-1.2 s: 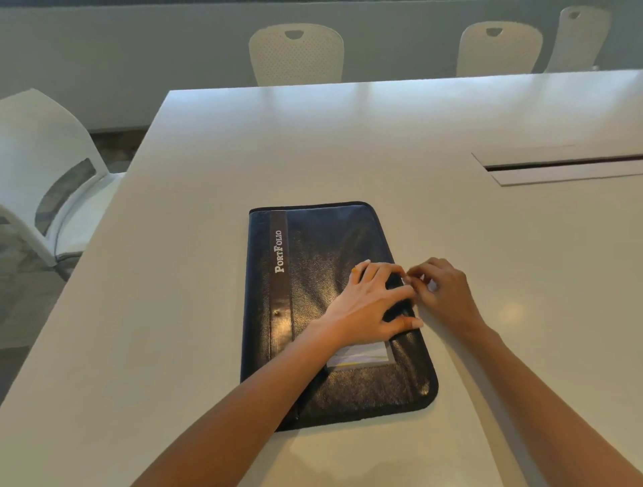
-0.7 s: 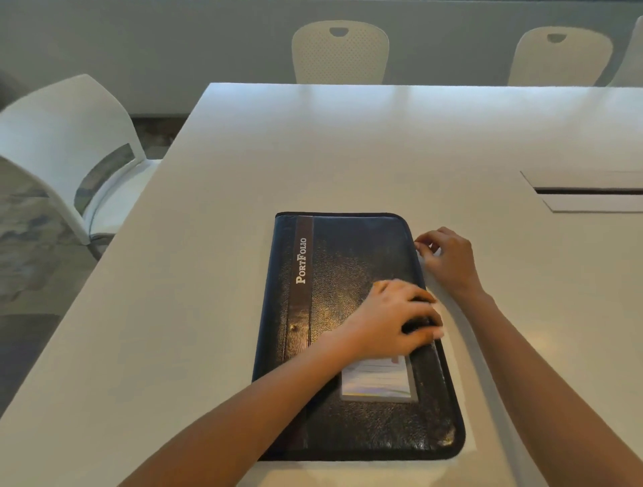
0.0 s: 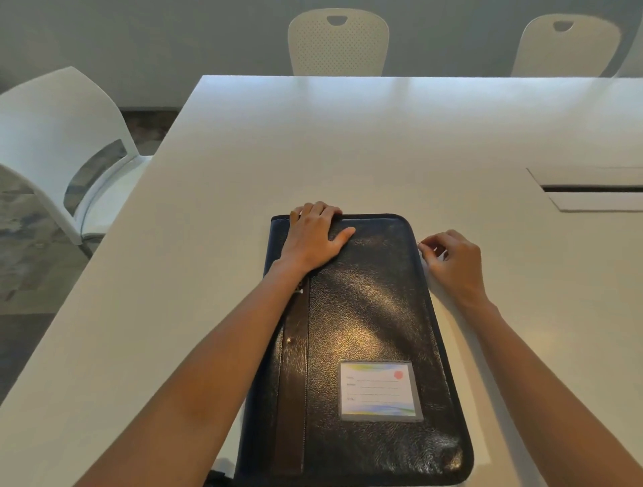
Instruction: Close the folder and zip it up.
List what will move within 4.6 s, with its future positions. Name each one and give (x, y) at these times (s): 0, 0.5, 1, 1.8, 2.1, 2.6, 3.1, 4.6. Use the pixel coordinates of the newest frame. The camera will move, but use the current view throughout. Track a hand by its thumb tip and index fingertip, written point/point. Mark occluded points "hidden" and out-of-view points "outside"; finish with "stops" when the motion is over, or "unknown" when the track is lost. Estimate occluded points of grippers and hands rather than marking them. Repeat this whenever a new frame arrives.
black zippered portfolio folder: (350, 331) (351, 330) (353, 329) (348, 327) (352, 325) (350, 324) (350, 326) (180, 312)
left hand: (353, 228)/(339, 213) (353, 229)/(337, 216) (335, 242)/(290, 213) (334, 256)/(299, 217) (338, 254)/(299, 221) (333, 255)/(297, 224) (292, 299)/(261, 285) (112, 311)/(99, 303)
right hand: (420, 247)/(419, 248) (401, 217)/(401, 218) (390, 207)/(396, 210) (276, 204)/(278, 204) (297, 204)/(295, 206) (374, 254)/(368, 245) (410, 308)/(426, 294) (252, 301)/(272, 285)

